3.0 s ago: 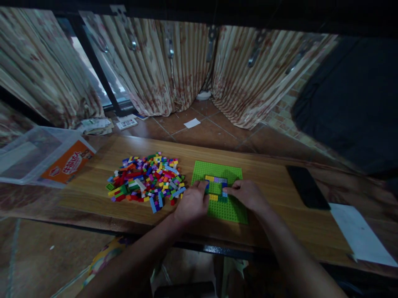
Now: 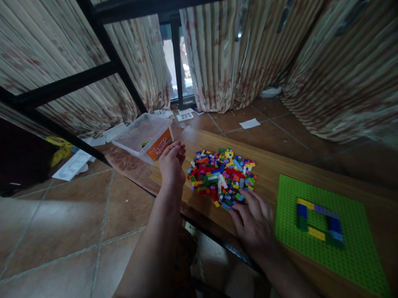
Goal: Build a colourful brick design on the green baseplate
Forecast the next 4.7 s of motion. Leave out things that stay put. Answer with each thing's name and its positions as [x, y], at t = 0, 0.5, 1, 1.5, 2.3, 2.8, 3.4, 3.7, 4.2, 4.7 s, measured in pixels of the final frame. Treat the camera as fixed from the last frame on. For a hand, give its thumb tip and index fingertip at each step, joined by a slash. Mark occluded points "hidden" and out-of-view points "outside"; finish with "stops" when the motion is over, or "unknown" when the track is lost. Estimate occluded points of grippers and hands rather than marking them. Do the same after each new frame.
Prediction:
yellow brick piece: hidden hidden hidden hidden [210, 166] [270, 180] [265, 183] [264, 182] [256, 178] hidden
red brick: hidden hidden hidden hidden hidden [283, 192] [281, 193] [280, 193] [279, 194] [275, 195]
left hand: [182, 146]/[180, 144] [183, 145]/[180, 142] [193, 152]/[190, 149] [181, 160]/[178, 157] [182, 157]/[180, 155] [281, 189]/[277, 183] [278, 191]/[275, 192] [282, 191]/[274, 192] [269, 186]/[265, 184] [237, 178]/[233, 168]
right hand: [233, 210]/[233, 209] [236, 213]/[237, 214] [232, 182]/[234, 179] [242, 201]/[235, 195] [212, 180]/[212, 165] [285, 190]/[279, 182] [277, 191]/[272, 188] [280, 192]/[272, 188] [283, 189]/[276, 185] [278, 189]/[275, 188]

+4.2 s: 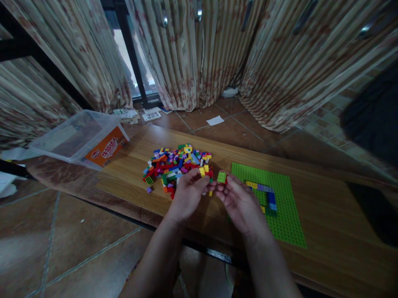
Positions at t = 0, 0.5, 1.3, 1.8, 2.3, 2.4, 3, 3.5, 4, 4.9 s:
red brick: [224, 182] [223, 184] hidden hidden [226, 183] [226, 182] [212, 185] stops
lime green square brick: [221, 176] [219, 179] [220, 179] [223, 182] [203, 171] hidden hidden hidden hidden hidden
light blue brick piece: hidden hidden hidden hidden hidden hidden hidden hidden [204, 171] [184, 163]
left hand: [214, 176]/[212, 175] [191, 174]/[186, 164] [226, 181]/[221, 188] [226, 185]/[225, 192] [206, 175]/[205, 175] [189, 171]/[187, 168] [180, 174]/[182, 168] [196, 193]/[199, 189] [206, 179]/[207, 178] [186, 170]/[186, 175]
right hand: [226, 177]/[223, 175] [224, 178]/[223, 177] [227, 176]/[221, 183] [229, 178]/[221, 185] [232, 175]/[225, 178] [229, 175]/[226, 178] [216, 181]/[214, 181] [216, 184]/[213, 182] [216, 178]/[210, 176] [216, 184]/[215, 185]

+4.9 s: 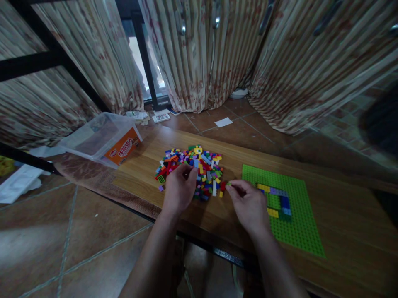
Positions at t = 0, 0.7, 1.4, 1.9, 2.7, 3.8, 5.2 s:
white brick: hidden hidden hidden hidden [230, 185] [234, 192] [234, 191]
dark green brick: hidden hidden hidden hidden [234, 187] [244, 193] [250, 191]
left hand: [198, 169]/[198, 175] [175, 175]/[178, 170] [180, 178]/[180, 168] [178, 173]/[175, 161] [234, 183]/[223, 179] [238, 182]/[235, 190] [235, 182]/[232, 187]
right hand: [227, 185]/[227, 186] [224, 190]/[221, 188] [224, 189]/[220, 189] [224, 189]/[220, 188] [237, 180]/[230, 179] [246, 175]/[236, 184] [233, 179]/[233, 188]

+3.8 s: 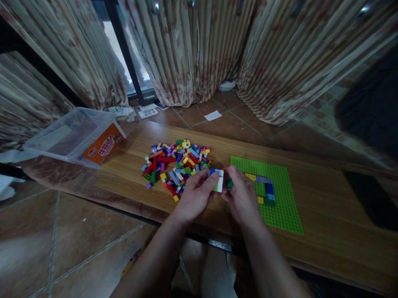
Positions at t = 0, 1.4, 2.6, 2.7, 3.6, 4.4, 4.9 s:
blue brick: [212, 171] [211, 170] hidden hidden hidden [200, 167] [206, 166]
white brick: [220, 184] [220, 182] [230, 175] [230, 175] [230, 174] hidden hidden
right hand: [231, 166]/[222, 176] [218, 171]/[219, 179] [219, 172]/[219, 175] [219, 172]/[219, 175] [219, 174]/[216, 173] [215, 169]/[216, 162] [210, 173]/[212, 174]

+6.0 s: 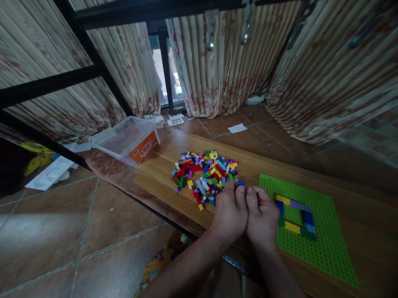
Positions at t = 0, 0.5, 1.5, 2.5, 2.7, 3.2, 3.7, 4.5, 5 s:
blue brick: [241, 184] [231, 176] hidden hidden hidden hidden hidden hidden hidden
orange brick: hidden [249, 192] [243, 187] hidden hidden hidden [254, 198] hidden hidden
small lime green brick: hidden [253, 191] hidden hidden hidden hidden [266, 201] [251, 195] [247, 194]
left hand: [242, 187]/[246, 194] [232, 179]/[233, 181] [249, 188]/[247, 196] [251, 192]/[254, 209] [251, 191]/[255, 206] [263, 203]/[256, 206] [261, 197]/[255, 207] [189, 164]/[191, 156] [190, 163]/[193, 160]
right hand: [249, 188]/[243, 195] [259, 184]/[247, 186] [253, 185]/[244, 181] [257, 189]/[249, 201] [258, 187]/[249, 200] [260, 192]/[253, 201] [251, 206]/[255, 197] [254, 187]/[247, 190] [250, 191]/[246, 187]

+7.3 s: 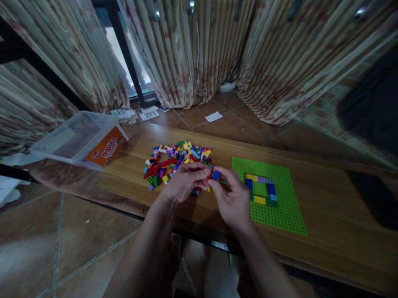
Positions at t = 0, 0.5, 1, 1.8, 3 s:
left hand: [215, 173]/[212, 172] [191, 163]/[190, 162] [179, 178]/[189, 170] [186, 177]/[188, 173] [196, 174]/[198, 175]
right hand: [211, 181]/[212, 169] [212, 182]/[212, 170] [207, 185]/[208, 174] [206, 178]/[203, 174] [226, 172]/[229, 171]

